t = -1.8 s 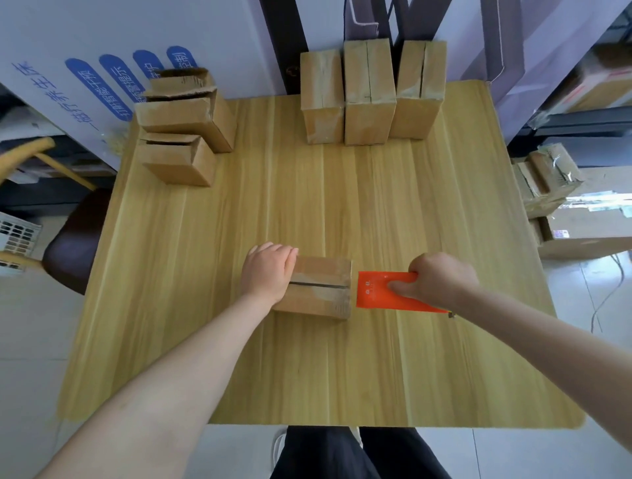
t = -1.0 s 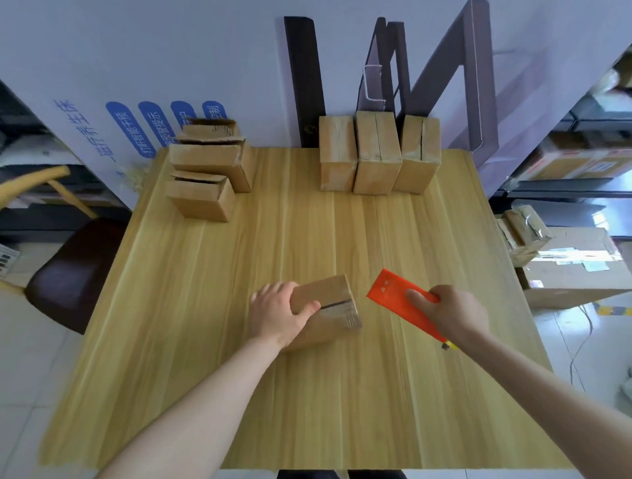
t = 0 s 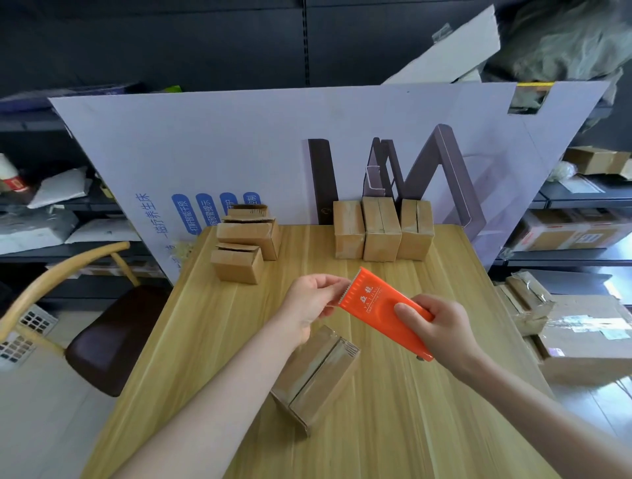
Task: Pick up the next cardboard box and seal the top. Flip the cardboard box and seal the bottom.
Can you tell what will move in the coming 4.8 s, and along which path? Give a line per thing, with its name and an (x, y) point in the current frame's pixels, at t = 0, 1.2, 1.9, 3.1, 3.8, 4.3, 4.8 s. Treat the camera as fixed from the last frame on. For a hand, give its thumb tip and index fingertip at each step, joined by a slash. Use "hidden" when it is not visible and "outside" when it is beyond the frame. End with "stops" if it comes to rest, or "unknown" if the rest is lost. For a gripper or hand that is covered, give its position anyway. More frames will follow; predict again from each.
orange tape dispenser: (388, 313) (409, 371) (393, 351) (385, 341) (390, 338) stops
long cardboard box: (315, 378) (315, 378) (345, 383) (340, 376) (366, 368) stops
left hand: (351, 281)/(349, 286) (315, 318)/(314, 320) (308, 350)/(296, 364) (319, 337)/(316, 347) (339, 337)/(344, 322) (339, 342)/(350, 333) (338, 343)/(333, 342)
right hand: (398, 305)/(406, 324) (408, 355)/(427, 374) (389, 339)/(404, 349) (380, 326)/(396, 340) (397, 318)/(397, 347) stops

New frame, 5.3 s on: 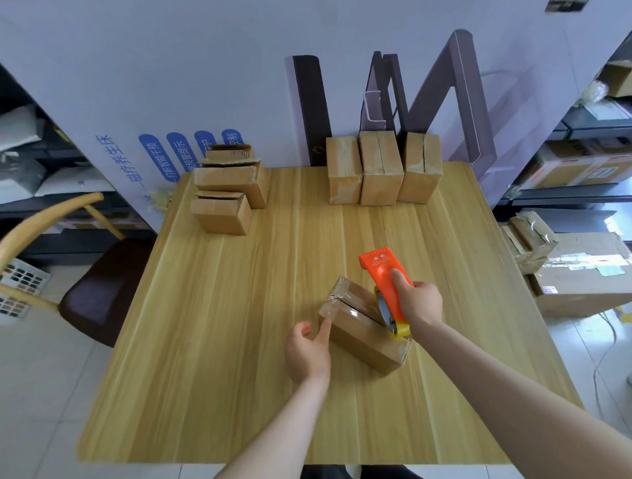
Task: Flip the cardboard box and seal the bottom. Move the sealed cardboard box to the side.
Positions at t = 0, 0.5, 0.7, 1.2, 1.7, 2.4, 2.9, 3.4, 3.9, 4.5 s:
orange tape dispenser: (390, 290) (389, 287) (387, 288) (444, 287) (418, 287) (382, 253) (381, 245) (381, 253) (371, 253) (371, 264)
long cardboard box: (365, 325) (367, 323) (365, 325) (366, 331) (336, 347) stops
left hand: (326, 318)/(310, 323) (331, 302)/(328, 312) (329, 305)/(328, 310) (377, 308)/(384, 277) (336, 301)/(320, 285) (330, 208)/(342, 212) (338, 196)/(344, 198) (334, 200)/(343, 216) (329, 213)/(327, 215) (327, 235)/(329, 230)
right hand: (396, 270)/(395, 298) (396, 266)/(395, 296) (396, 267)/(393, 298) (458, 271)/(448, 297) (429, 272)/(423, 296) (390, 242)/(395, 261) (387, 235)/(397, 259) (390, 244)/(397, 268) (379, 245)/(389, 266) (372, 250)/(389, 275)

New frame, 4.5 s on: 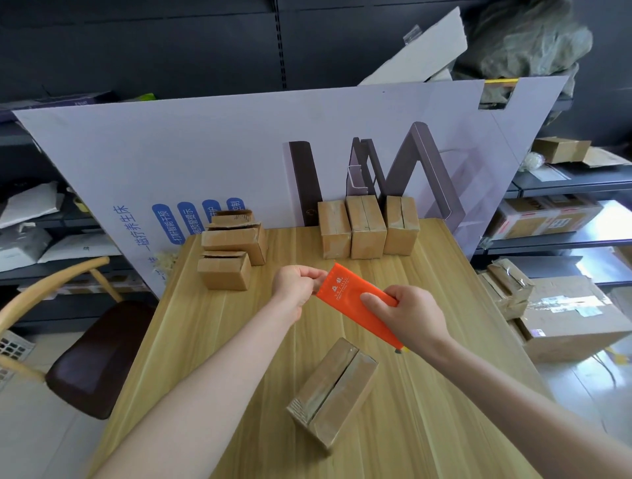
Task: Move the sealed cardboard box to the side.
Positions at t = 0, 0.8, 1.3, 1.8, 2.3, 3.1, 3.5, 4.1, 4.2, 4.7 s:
orange tape dispenser: (364, 305) (437, 385) (417, 382) (408, 362) (393, 345) (391, 346) (389, 346) (395, 348) stops
long cardboard box: (333, 393) (333, 393) (333, 393) (346, 398) (349, 399) (364, 391) stops
left hand: (326, 283)/(327, 279) (338, 318)/(338, 318) (339, 337)/(343, 336) (322, 343)/(332, 352) (339, 349)/(332, 355) (337, 351)/(328, 352) (340, 349)/(316, 330) (353, 353)/(355, 329) (355, 355)/(358, 330) (357, 357)/(366, 339)
right hand: (364, 292)/(380, 314) (436, 368)/(455, 388) (414, 366)/(433, 382) (403, 349)/(422, 361) (385, 329)/(386, 335) (399, 326)/(402, 353) (398, 326)/(398, 356) (407, 326)/(408, 355) (409, 327)/(409, 355) (405, 329)/(401, 362)

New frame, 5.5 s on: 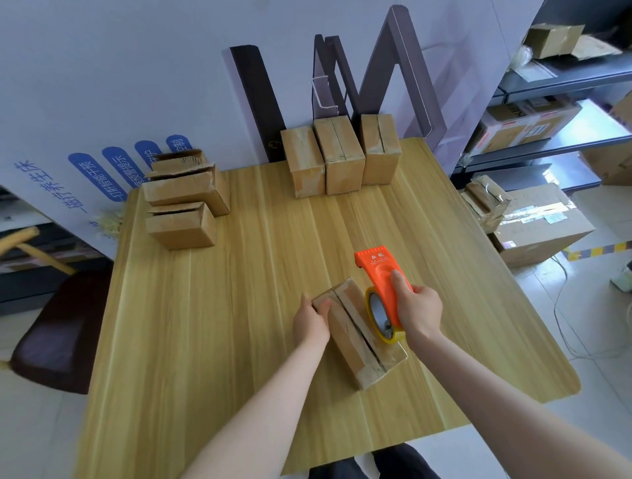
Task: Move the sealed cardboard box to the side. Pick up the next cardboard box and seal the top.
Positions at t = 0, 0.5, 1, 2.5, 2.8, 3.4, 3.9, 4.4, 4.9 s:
orange tape dispenser: (384, 291) (350, 264) (361, 244) (270, 183) (250, 197) (285, 218) (358, 236) (397, 196) (378, 159)
long cardboard box: (357, 333) (308, 298) (287, 260) (273, 168) stops
small cardboard box: (182, 226) (182, 226) (182, 226) (182, 226) (185, 226) (233, 247) (313, 305) stops
left hand: (322, 296)/(303, 291) (289, 278)/(271, 279) (285, 252)/(261, 262) (201, 197)/(201, 189) (190, 233)/(178, 203) (234, 250)/(231, 224) (328, 328)/(319, 298) (312, 141)/(337, 159) (304, 115)/(318, 122)
right hand: (397, 268)/(396, 301) (363, 247)/(358, 274) (372, 226)/(368, 253) (275, 168)/(277, 189) (256, 180)/(258, 203) (293, 200)/(291, 225) (365, 216)/(364, 245) (404, 175)/(404, 205) (389, 140)/(387, 169)

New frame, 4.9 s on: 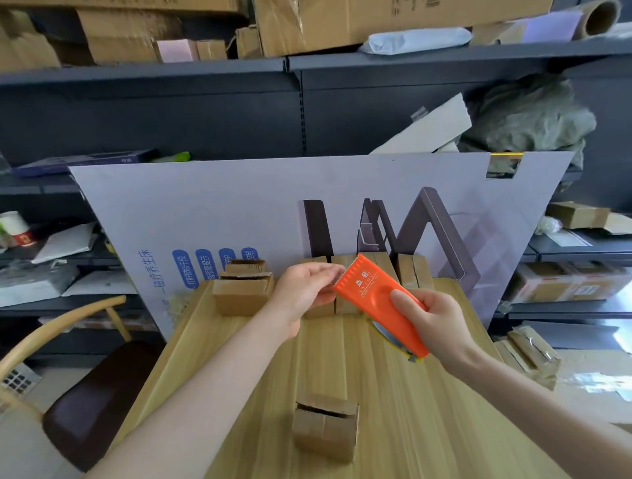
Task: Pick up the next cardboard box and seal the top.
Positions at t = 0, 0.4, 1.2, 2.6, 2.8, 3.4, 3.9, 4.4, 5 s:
orange tape dispenser: (383, 304) (360, 302) (386, 373) (377, 419) (374, 418) (377, 426) (382, 431) (407, 434) (396, 420)
left hand: (335, 267)/(345, 272) (325, 275)/(322, 273) (269, 332)/(270, 325) (291, 407)/(295, 406) (287, 407)/(293, 411) (300, 409)/(293, 393) (338, 398)/(337, 407) stops
right hand: (391, 293)/(390, 312) (366, 293)/(374, 314) (380, 359)/(401, 381) (371, 403)/(392, 413) (367, 402)/(388, 413) (370, 409)/(392, 425) (377, 417)/(397, 433) (402, 421)/(423, 434) (374, 400)/(396, 404)

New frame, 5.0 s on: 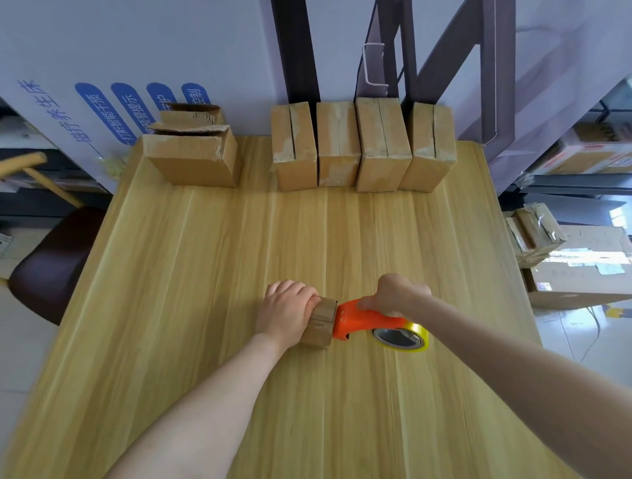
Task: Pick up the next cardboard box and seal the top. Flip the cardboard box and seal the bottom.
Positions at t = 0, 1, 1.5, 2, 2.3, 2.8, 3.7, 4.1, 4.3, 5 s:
orange tape dispenser: (380, 321) (451, 251) outside hidden hidden hidden (402, 373) (380, 386) (367, 382) (364, 373)
small cardboard box: (305, 319) (277, 362) stops
left hand: (314, 292)/(313, 301) (335, 209)/(342, 211) outside unknown
right hand: (356, 299)/(382, 304) (462, 228)/(484, 275) outside unknown

